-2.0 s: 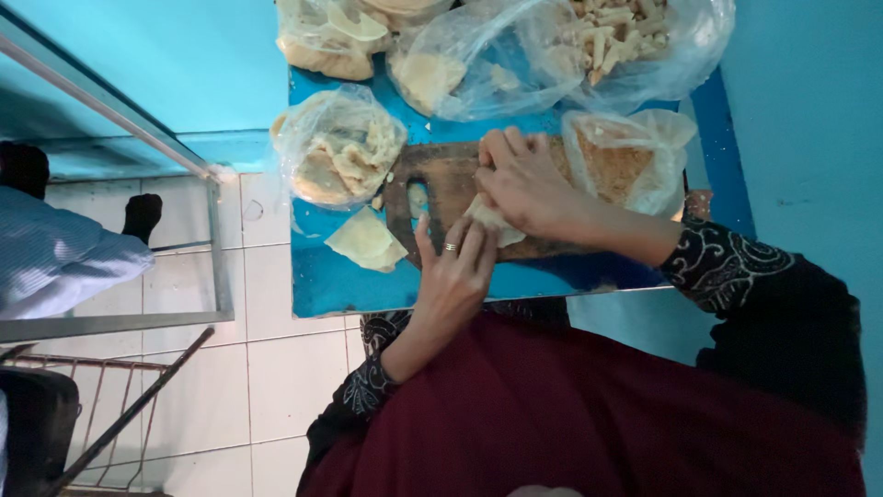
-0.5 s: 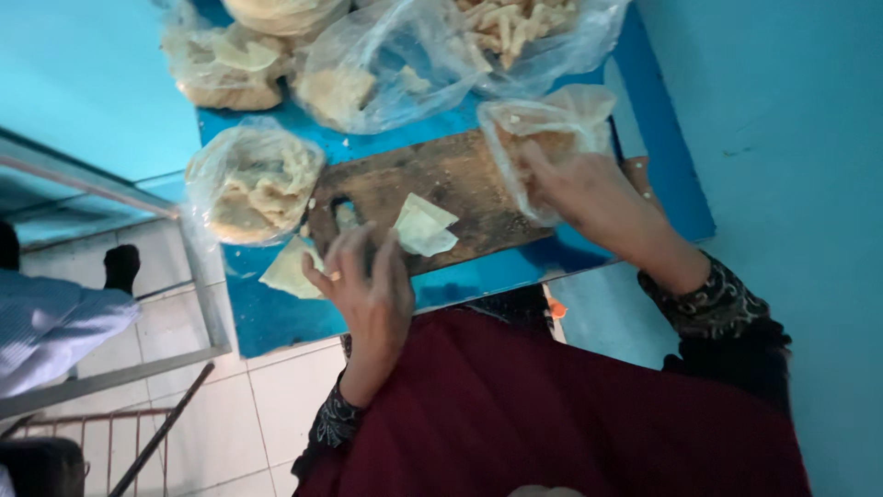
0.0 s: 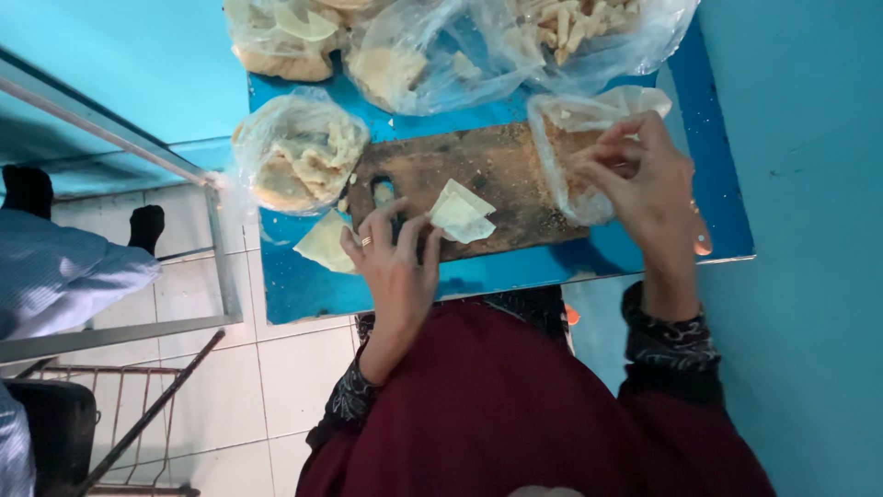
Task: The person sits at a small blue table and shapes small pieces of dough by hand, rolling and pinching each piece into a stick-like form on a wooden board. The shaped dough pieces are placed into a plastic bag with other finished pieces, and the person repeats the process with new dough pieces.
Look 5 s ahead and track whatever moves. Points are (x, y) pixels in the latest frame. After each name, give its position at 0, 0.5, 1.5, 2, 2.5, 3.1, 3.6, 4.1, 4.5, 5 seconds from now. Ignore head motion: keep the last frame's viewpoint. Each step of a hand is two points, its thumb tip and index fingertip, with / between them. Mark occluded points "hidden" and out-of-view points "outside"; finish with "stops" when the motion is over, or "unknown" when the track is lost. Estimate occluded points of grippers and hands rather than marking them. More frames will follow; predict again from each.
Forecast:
thin pale dough wrapper: (464, 222) (454, 225) (470, 229) (469, 227) (463, 228) (466, 222) (464, 231) (462, 230) (470, 251) (468, 245)
left hand: (438, 231)/(424, 219) (436, 233)/(427, 227) (456, 234)/(450, 222) (457, 242)/(452, 235) (454, 242)/(446, 232) (448, 248)/(452, 229) (463, 257)/(454, 246) (458, 248)/(451, 240) (466, 270)/(461, 261) (465, 256)/(458, 250)
right hand: (575, 167)/(603, 142) (464, 241)/(453, 221) (493, 231)/(505, 198) (491, 232)/(507, 201) (477, 236)/(489, 217) (478, 243)/(478, 228) (477, 249)/(480, 237) (480, 253)/(472, 232) (481, 262)/(485, 250) (478, 257)/(479, 243)

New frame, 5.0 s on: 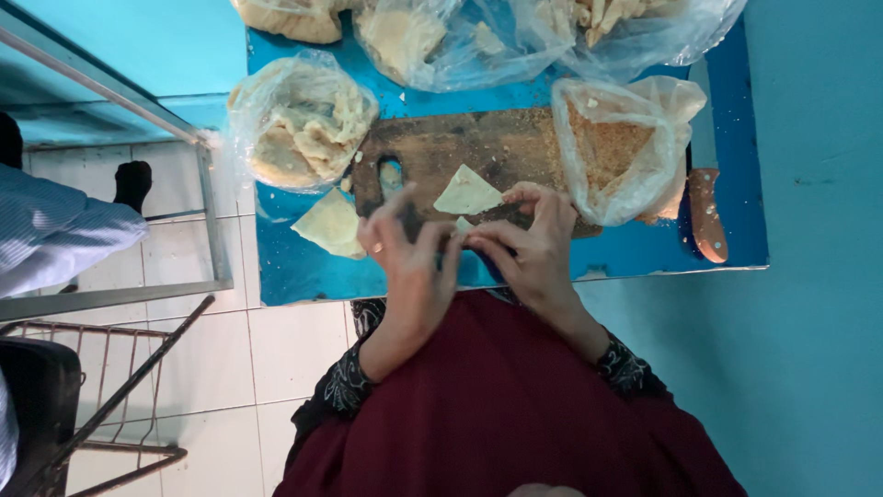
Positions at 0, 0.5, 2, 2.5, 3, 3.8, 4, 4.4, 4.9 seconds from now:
thin pale dough wrapper: (464, 228) (460, 234) (473, 253) (508, 226) hidden hidden hidden hidden hidden
left hand: (460, 240)/(453, 234) (454, 245)/(453, 235) (461, 263)/(453, 246) (475, 266)/(467, 241) (430, 241)/(419, 228) (444, 232)/(431, 214) (436, 232)/(421, 227) (430, 231)/(423, 224) (432, 227)/(429, 219)
right hand: (472, 242)/(475, 229) (471, 241)/(476, 229) (476, 259)/(479, 209) (524, 218)/(518, 176) (608, 184)/(601, 136) (619, 184)/(623, 148) (589, 176)/(607, 151) (453, 242)/(444, 219) (494, 219)/(491, 187)

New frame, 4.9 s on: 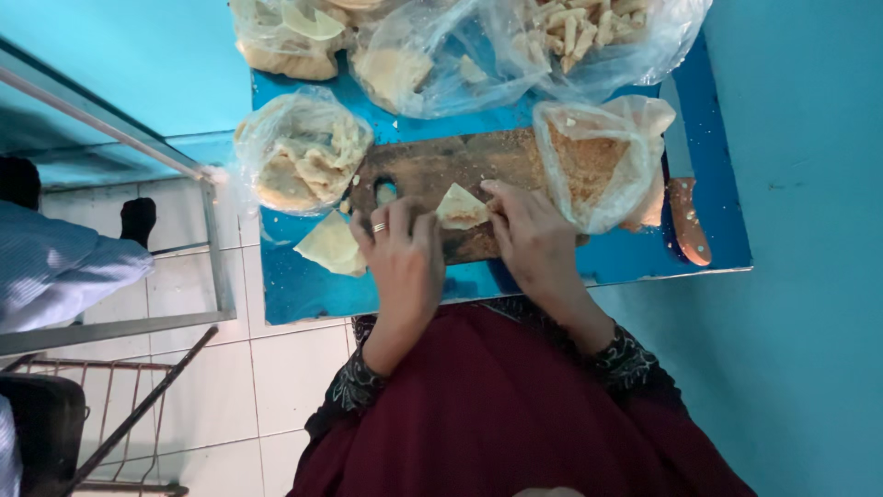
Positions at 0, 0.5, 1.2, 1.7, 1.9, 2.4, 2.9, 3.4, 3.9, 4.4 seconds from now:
triangular pale dough wrapper: (461, 208) (469, 209) (465, 204) (461, 199) (461, 208) (458, 208) (460, 219) (456, 214) (447, 213) (441, 206)
left hand: (434, 225)/(430, 218) (445, 231)/(453, 207) (456, 219)/(453, 206) (450, 224)/(445, 206) (453, 229)/(444, 221) (449, 225)/(444, 215) (450, 237)/(448, 223) (446, 226)/(444, 220) (440, 220)/(433, 202) (403, 227)/(406, 206)
right hand: (492, 215)/(487, 183) (497, 218)/(496, 182) (480, 214)/(487, 176) (471, 228)/(472, 211) (467, 227)/(473, 218) (472, 225)/(471, 214) (471, 234)/(474, 224) (460, 226)/(467, 215) (454, 214)/(460, 203) (443, 208)/(450, 198)

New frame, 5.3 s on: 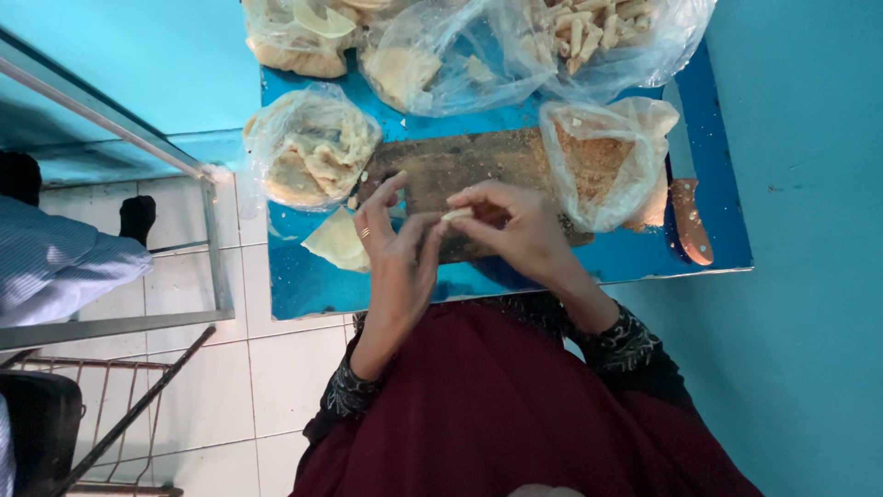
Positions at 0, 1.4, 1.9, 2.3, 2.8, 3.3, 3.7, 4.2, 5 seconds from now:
small stack of dough wrappers: (338, 242) (479, 218) (439, 227) (526, 194) (450, 239) (410, 243) (377, 244) (380, 247) (356, 250)
thin pale dough wrapper: hidden hidden hidden hidden (533, 191) (533, 191) (513, 190) (512, 209) (436, 223)
left hand: (444, 229)/(438, 219) (389, 251)/(364, 219) (400, 245)/(383, 221) (453, 243)/(423, 189) (441, 240)/(445, 232) (394, 249)/(398, 234) (359, 257)/(359, 239) (363, 258)/(364, 242) (353, 252)/(329, 219)
right hand: (461, 223)/(455, 199) (498, 220)/(493, 177) (458, 227)/(455, 194) (543, 198)/(542, 168) (537, 188)/(539, 154) (556, 170)/(560, 152) (523, 190)/(524, 177) (535, 194)/(539, 163) (455, 239)/(452, 227)

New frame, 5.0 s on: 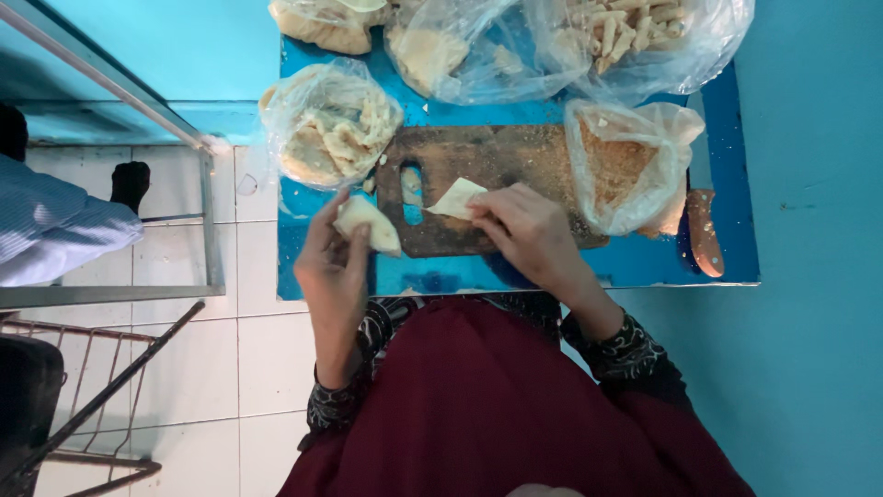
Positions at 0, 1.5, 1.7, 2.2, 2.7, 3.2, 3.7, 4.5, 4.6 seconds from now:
small stack of dough wrappers: (367, 224) (348, 232) stops
thin pale dough wrapper: (458, 200) (473, 229) (477, 229) (474, 230) (475, 230) (477, 231) (472, 213) (463, 199) (463, 199)
left hand: (365, 225)/(341, 187) (475, 233)/(469, 215) (480, 232)/(473, 217) (480, 233)/(474, 217) (479, 235)/(473, 217) (484, 231)/(483, 209) (480, 212)/(477, 166) (455, 215)/(457, 187) (453, 220)/(449, 194)
right hand: (475, 220)/(474, 207) (496, 237)/(504, 189) (495, 240)/(501, 197) (492, 246)/(510, 235) (490, 246)/(516, 225) (499, 244)/(521, 238) (500, 210)/(514, 181) (547, 185)/(537, 169) (568, 183)/(547, 158)

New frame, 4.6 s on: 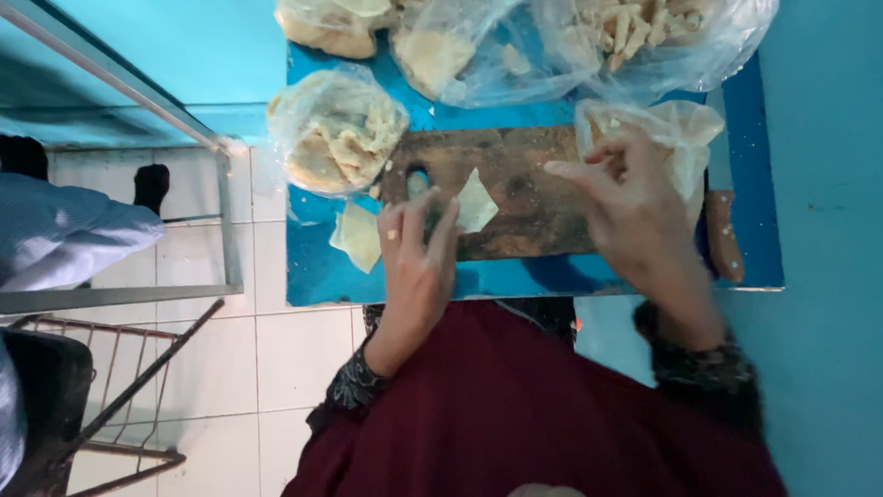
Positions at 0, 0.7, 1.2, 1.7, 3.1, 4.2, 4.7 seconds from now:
thin pale dough wrapper: (475, 203) (475, 203) (475, 203) (475, 203) (448, 224) (464, 239) (464, 239)
left hand: (457, 230)/(452, 204) (444, 246)/(420, 218) (438, 247)/(415, 223) (442, 252)/(422, 229) (440, 274)/(424, 253) (444, 270)/(437, 258) (440, 274)/(435, 266)
right hand: (575, 193)/(553, 167) (371, 140)/(363, 131) (381, 157)/(365, 158) (387, 151)/(352, 151) (464, 251)/(444, 216) (619, 235)/(628, 203) (559, 232)/(587, 209)

